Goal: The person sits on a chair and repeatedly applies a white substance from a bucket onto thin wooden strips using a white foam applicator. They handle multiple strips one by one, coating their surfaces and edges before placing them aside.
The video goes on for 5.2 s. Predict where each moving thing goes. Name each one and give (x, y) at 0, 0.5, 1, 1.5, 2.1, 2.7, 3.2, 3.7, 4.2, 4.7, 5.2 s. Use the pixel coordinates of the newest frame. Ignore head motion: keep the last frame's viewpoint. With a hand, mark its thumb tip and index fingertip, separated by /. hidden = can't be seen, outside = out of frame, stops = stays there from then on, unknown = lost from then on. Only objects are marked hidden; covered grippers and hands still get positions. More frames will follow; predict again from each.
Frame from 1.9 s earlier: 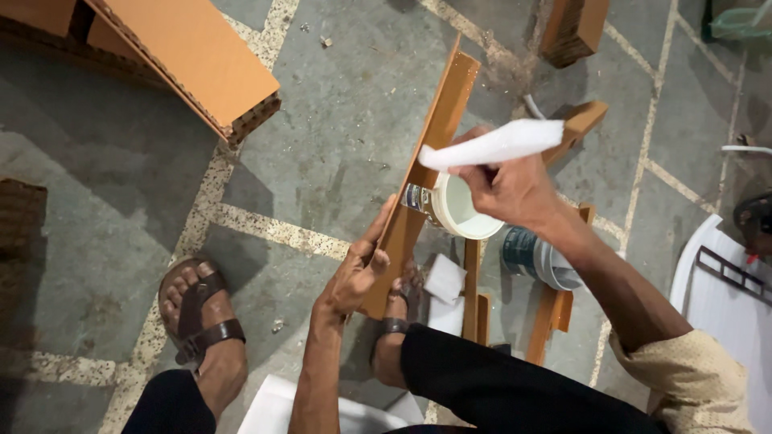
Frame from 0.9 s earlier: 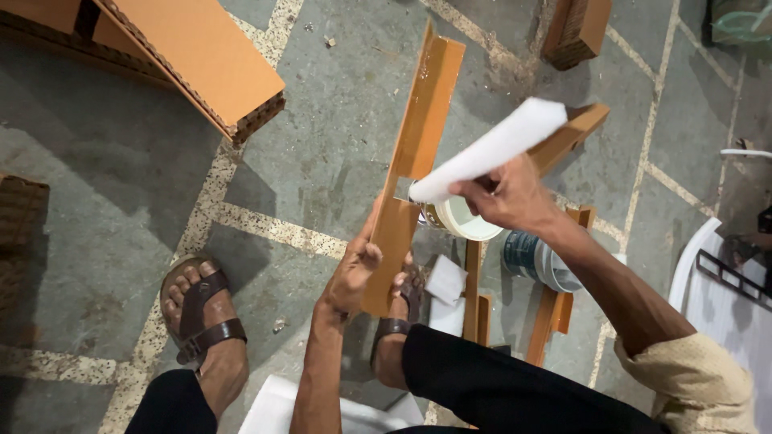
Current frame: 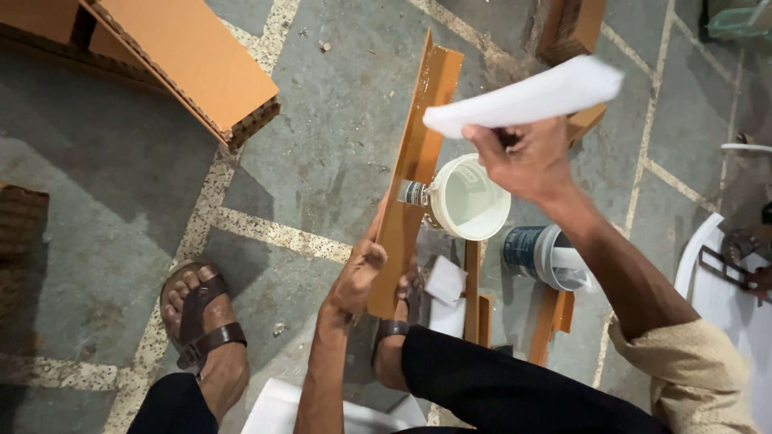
white foam applicator strip: (525, 98) (616, 53) (585, 32) (572, 59) (605, 10) (604, 12) (511, 89) (541, 107) (556, 127) (504, 172) (500, 168)
notched orange-brown angle strip: (414, 181) (408, 186) (410, 190) (433, 186) (430, 180) (422, 189) (414, 192) (415, 187) (386, 183) (298, 210) (305, 183)
left hand: (402, 260)/(393, 192) (357, 235)/(411, 249) (350, 240)/(411, 253) (405, 266)/(427, 267) (390, 258)/(406, 203) (371, 254)/(427, 265) (359, 246)/(420, 265) (356, 246)/(418, 260) (337, 240)/(392, 253) (181, 234)/(244, 215) (244, 228)/(197, 201)
right hand: (472, 129)/(473, 113) (512, 101)/(511, 86) (517, 59)/(520, 54) (506, 57)/(518, 45) (527, 41)/(531, 28) (521, 44)/(527, 33) (465, 119)/(469, 103) (474, 137)/(473, 121) (486, 158)/(489, 142) (490, 189)/(493, 178) (483, 189)/(489, 183)

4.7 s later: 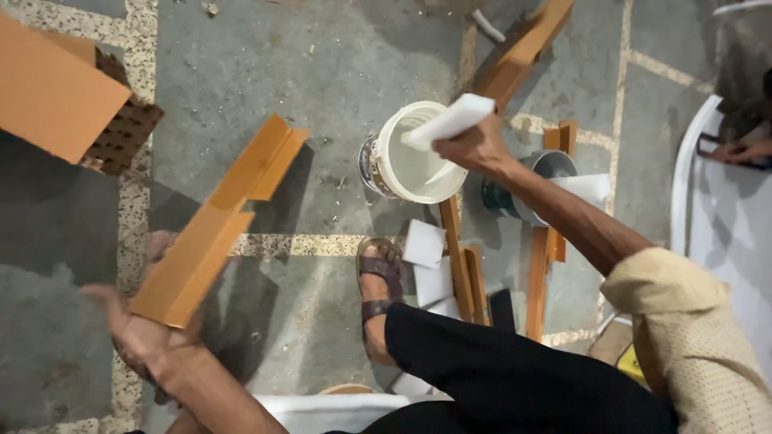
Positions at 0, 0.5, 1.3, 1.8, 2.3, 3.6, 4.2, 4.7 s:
white foam applicator strip: (449, 123) (444, 119) (423, 125) (324, 255) (382, 229) (332, 211) (289, 115) (237, 111)
notched orange-brown angle strip: (223, 219) (201, 202) (203, 234) (222, 243) (230, 240) (257, 187) (312, 232) (303, 237)
left hand: (83, 286)/(161, 240) (125, 283)/(66, 260) (166, 264)/(114, 238) (236, 269)/(176, 231) (232, 268)/(179, 227) (286, 224)/(287, 203) (282, 234)/(309, 239) (293, 253)/(310, 243)
right hand: (436, 146)/(439, 131) (429, 147)/(436, 137) (429, 142)/(429, 160) (276, 267)/(260, 248) (309, 242)/(305, 215) (301, 232)/(307, 216) (278, 147)/(275, 136) (256, 132)/(247, 120)

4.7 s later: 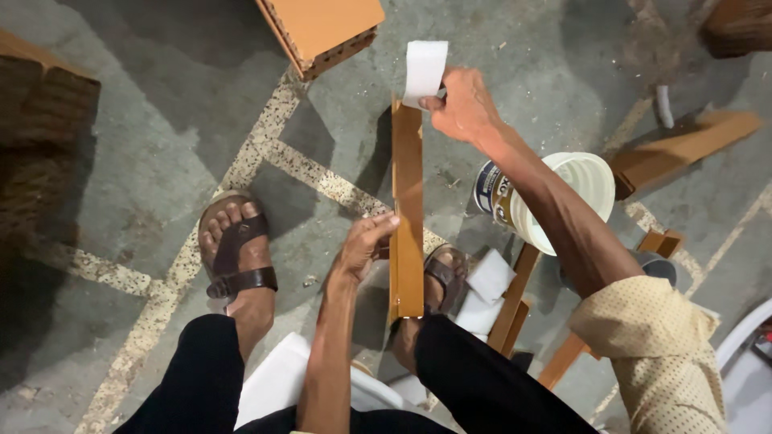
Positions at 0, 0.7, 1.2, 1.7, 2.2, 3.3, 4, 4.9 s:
white foam applicator strip: (425, 72) (434, 90) (474, 52) (443, 66) (429, 57) (428, 100) (433, 102) (436, 181)
notched orange-brown angle strip: (408, 211) (395, 210) (394, 209) (387, 209) (386, 205) (392, 198) (392, 198) (384, 183)
left hand: (394, 221)/(407, 219) (376, 221)/(392, 222) (373, 225)/(387, 227) (365, 223)/(378, 225) (365, 222)/(379, 220) (378, 220)/(387, 212) (375, 218)/(386, 219) (366, 207)/(378, 200)
right hand: (428, 99)/(427, 84) (432, 131)/(428, 118) (451, 90)/(449, 84) (435, 116)/(430, 101) (422, 88)/(421, 76) (402, 141)/(407, 133) (415, 132)/(414, 117) (420, 198)/(409, 190)

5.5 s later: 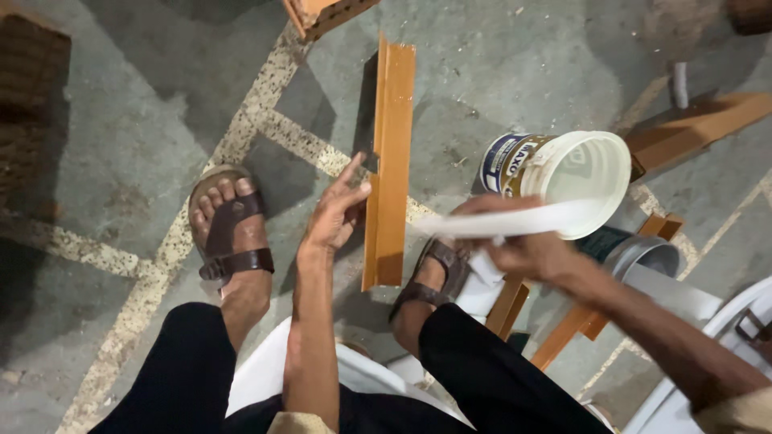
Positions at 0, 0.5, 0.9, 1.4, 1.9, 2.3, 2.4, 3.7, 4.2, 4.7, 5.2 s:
white foam applicator strip: (507, 221) (632, 163) (596, 153) (671, 156) (612, 173) (643, 151) (650, 153) (605, 183) (583, 128) (485, 150) (520, 116)
notched orange-brown angle strip: (390, 166) (363, 184) (331, 158) (339, 161) (425, 190) (426, 187) (429, 191) (493, 149) (476, 143) stops
left hand: (364, 188)/(361, 158) (359, 173)/(370, 148) (316, 163)/(336, 152) (339, 169)/(352, 150) (396, 185)/(424, 196) (404, 173)/(434, 187) (410, 177)/(438, 191) (424, 192)/(440, 163) (441, 194)/(450, 195) (450, 195)/(453, 211) (441, 199)/(445, 207)
right hand: (480, 236)/(450, 225) (599, 176)/(618, 152) (568, 173)/(574, 155) (631, 174)/(624, 170) (600, 189)/(603, 203) (606, 174)/(596, 175) (613, 174)/(602, 176) (595, 196)/(592, 205) (543, 171)/(537, 165) (497, 157)/(493, 140) (501, 144)/(498, 131)

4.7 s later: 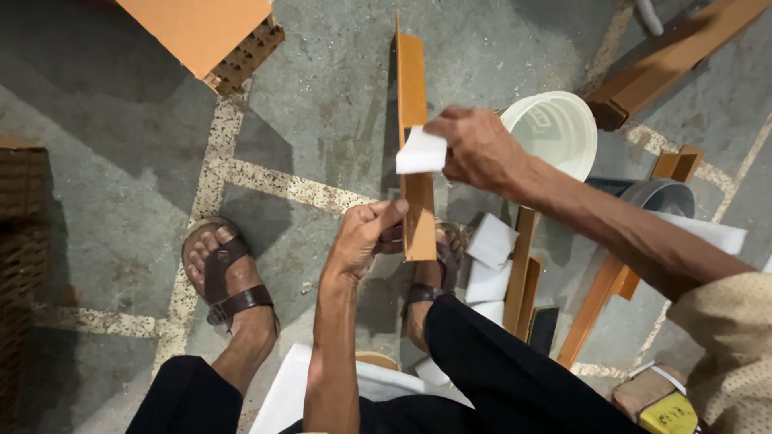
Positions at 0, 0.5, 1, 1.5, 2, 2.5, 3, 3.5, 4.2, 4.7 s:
white foam applicator strip: (422, 149) (446, 107) (427, 98) (437, 182) (466, 111) (455, 99) (442, 123) (434, 229) (446, 277) (468, 220)
notched orange-brown angle strip: (415, 147) (410, 146) (402, 152) (396, 146) (400, 150) (399, 152) (391, 151) stops
left hand: (401, 202)/(415, 215) (395, 207)/(408, 212) (394, 201)/(383, 226) (388, 202)/(399, 217) (391, 206)/(402, 214) (388, 206)/(401, 212) (385, 202)/(386, 224) (385, 203)/(394, 218) (392, 206)/(402, 209) (383, 200)/(396, 208)
right hand: (437, 153)/(426, 138) (435, 139)/(431, 127) (426, 142)/(419, 130) (438, 220)/(420, 207) (443, 145)/(438, 135) (448, 136)/(446, 126) (438, 166)/(422, 158) (436, 255)/(408, 247) (434, 285)/(414, 261) (449, 218)/(429, 205)

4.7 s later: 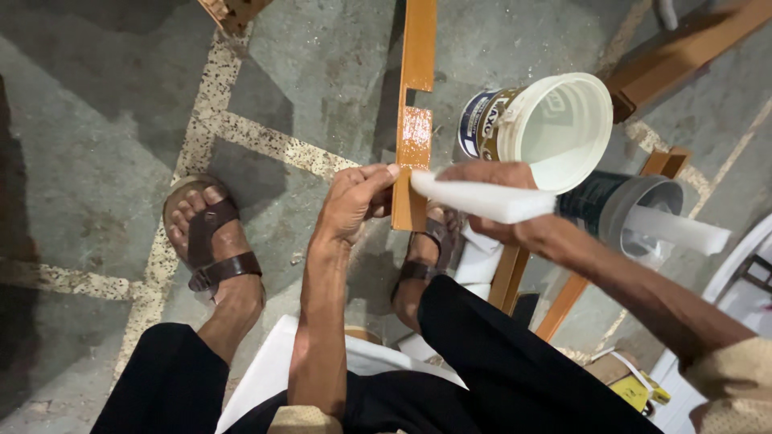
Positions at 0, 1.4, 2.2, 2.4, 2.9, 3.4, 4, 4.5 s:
white foam applicator strip: (482, 198) (623, 199) (509, 239) (547, 251) (587, 239) (564, 182) (715, 139) (728, 117)
notched orange-brown angle strip: (505, 277) (505, 277) (522, 208) (559, 207) (619, 185) (551, 177) (603, 99) (628, 81)
left hand: (393, 169)/(405, 179) (360, 105)/(368, 114) (350, 125)/(354, 134) (384, 119)/(386, 122) (641, 235)/(650, 136) (519, 173)/(501, 155) (441, 232)/(457, 162) (471, 197)/(471, 172)
right hand: (462, 194)/(443, 178) (571, 175)/(584, 156) (494, 241)/(538, 225) (528, 246)/(578, 237) (540, 243)/(609, 175) (473, 178)/(635, 140) (584, 145)/(672, 73) (630, 95)/(722, 58)

